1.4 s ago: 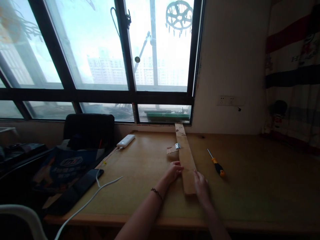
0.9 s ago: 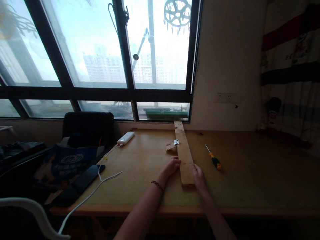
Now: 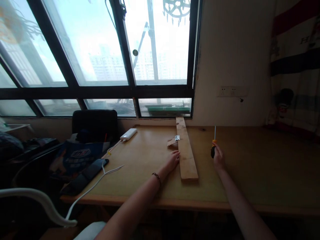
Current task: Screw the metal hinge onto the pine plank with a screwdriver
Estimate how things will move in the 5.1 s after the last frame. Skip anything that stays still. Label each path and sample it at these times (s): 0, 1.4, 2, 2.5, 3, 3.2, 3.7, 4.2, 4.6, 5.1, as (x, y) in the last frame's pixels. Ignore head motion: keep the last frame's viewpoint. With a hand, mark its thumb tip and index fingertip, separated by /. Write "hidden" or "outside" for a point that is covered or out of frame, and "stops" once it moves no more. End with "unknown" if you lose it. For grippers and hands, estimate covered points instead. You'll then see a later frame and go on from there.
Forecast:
yellow and black screwdriver: (214, 144) (184, 121) (184, 122) (179, 123) (182, 121) stops
small wooden piece: (171, 143) (171, 140) (171, 140) (171, 140) (170, 138) stops
left hand: (181, 152)/(182, 151) (175, 135)/(175, 137) (175, 137)/(176, 137) (175, 137)/(176, 136) (170, 131)/(173, 133) (162, 132)/(171, 133) (174, 139)/(173, 138) (175, 137)/(175, 137) stops
right hand: (215, 149)/(213, 143) (183, 119)/(184, 122) (181, 121)/(183, 124) (178, 124)/(182, 120) (181, 121)/(186, 118) stops

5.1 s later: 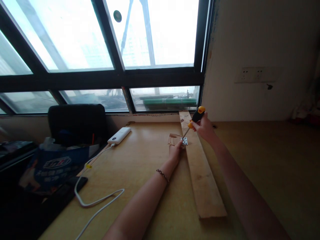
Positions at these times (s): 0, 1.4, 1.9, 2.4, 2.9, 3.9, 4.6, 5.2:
right hand: (191, 121)/(197, 116) (193, 118)/(201, 114) (191, 119)/(201, 116) (188, 121)/(195, 123) (190, 120)/(192, 118) (193, 119)/(196, 113) (192, 119)/(200, 114) (191, 119)/(199, 116)

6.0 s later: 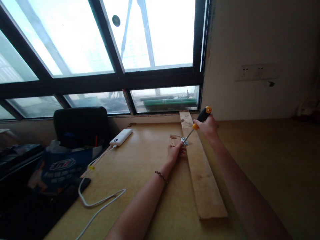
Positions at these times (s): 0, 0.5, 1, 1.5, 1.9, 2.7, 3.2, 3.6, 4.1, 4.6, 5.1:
yellow and black screwdriver: (199, 122) (198, 121) (197, 122) (194, 121) (194, 122) (194, 121) (195, 120) (196, 122) (196, 121) (196, 119) (217, 135)
right hand: (195, 119)/(202, 115) (194, 120)/(202, 116) (193, 121)/(201, 116) (192, 122)/(197, 114) (188, 122)/(196, 114) (190, 119)/(198, 110) (192, 118)/(199, 110) (191, 118)/(199, 110) (191, 118)/(199, 111) (192, 117)/(201, 109) (216, 137)/(218, 129)

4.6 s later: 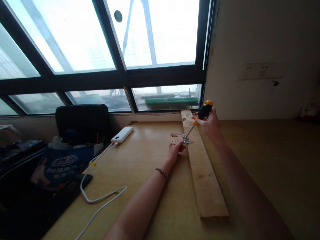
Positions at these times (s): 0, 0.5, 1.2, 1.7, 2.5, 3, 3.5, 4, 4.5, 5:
yellow and black screwdriver: (199, 118) (219, 135) (228, 146) (234, 154) stops
left hand: (184, 140)/(184, 144) (184, 140)/(184, 144) (183, 141)/(184, 142) (183, 140)/(183, 144) (181, 141)/(180, 137) (184, 142)/(185, 142) (185, 142)/(185, 141) (184, 140)/(183, 139) (180, 136)/(181, 135) (185, 135)/(184, 135)
right hand: (194, 116)/(203, 108) (218, 137)/(220, 129) (215, 143)/(218, 135) (184, 147)/(184, 131) (184, 146)/(185, 134) (185, 145)/(184, 135) (184, 145)/(184, 135) (184, 145)/(184, 135) stops

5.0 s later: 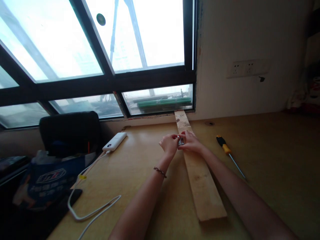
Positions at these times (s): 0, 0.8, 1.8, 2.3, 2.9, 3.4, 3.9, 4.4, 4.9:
small wooden piece: hidden hidden (170, 143) (169, 143) (142, 149) (147, 150) (145, 154) stops
left hand: (179, 137)/(178, 136) (179, 137)/(178, 137) (163, 135)/(164, 135) (168, 139)/(167, 143) (139, 145)/(137, 149) (146, 146)/(141, 148) (155, 149)/(158, 147) (156, 150)/(157, 148) (157, 149)/(154, 152)

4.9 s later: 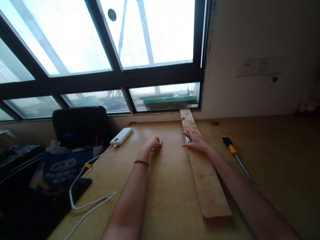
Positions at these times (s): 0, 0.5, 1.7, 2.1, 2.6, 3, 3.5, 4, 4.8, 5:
yellow and black screwdriver: (234, 153) (234, 153) (234, 153) (234, 153) (236, 150) (237, 149) (240, 153) (230, 132) (200, 118) (200, 118)
left hand: (162, 146)/(159, 148) (164, 149)/(161, 146) (161, 144)/(157, 145) (170, 141)/(170, 142) (183, 143)/(183, 144) (183, 143)/(184, 143) (183, 141)/(183, 146) (183, 133)/(188, 139) (188, 137)/(189, 140) (188, 138)/(188, 141)
right hand: (183, 146)/(183, 132) (183, 146)/(183, 133) (183, 146)/(183, 132) (198, 142)/(200, 127) (231, 154)/(229, 147) (235, 153)/(230, 149) (236, 149)/(237, 148) (232, 124)/(229, 131) (193, 116)/(196, 119) (193, 117)/(195, 120)

